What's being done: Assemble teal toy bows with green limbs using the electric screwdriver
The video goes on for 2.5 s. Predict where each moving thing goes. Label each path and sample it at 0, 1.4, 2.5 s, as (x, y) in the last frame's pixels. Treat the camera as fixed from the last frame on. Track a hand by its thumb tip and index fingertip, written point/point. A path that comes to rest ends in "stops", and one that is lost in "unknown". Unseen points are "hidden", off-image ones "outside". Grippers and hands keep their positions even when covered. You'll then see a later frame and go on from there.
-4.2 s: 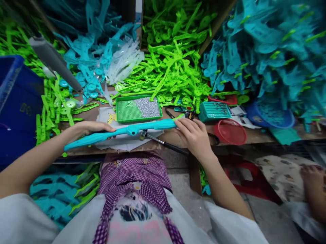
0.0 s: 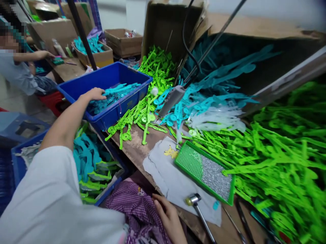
teal bow half shell: hidden (0, 64) (140, 164)
right hand: (155, 201)/(151, 196) (146, 192)/(141, 183) (184, 217)/(181, 223)

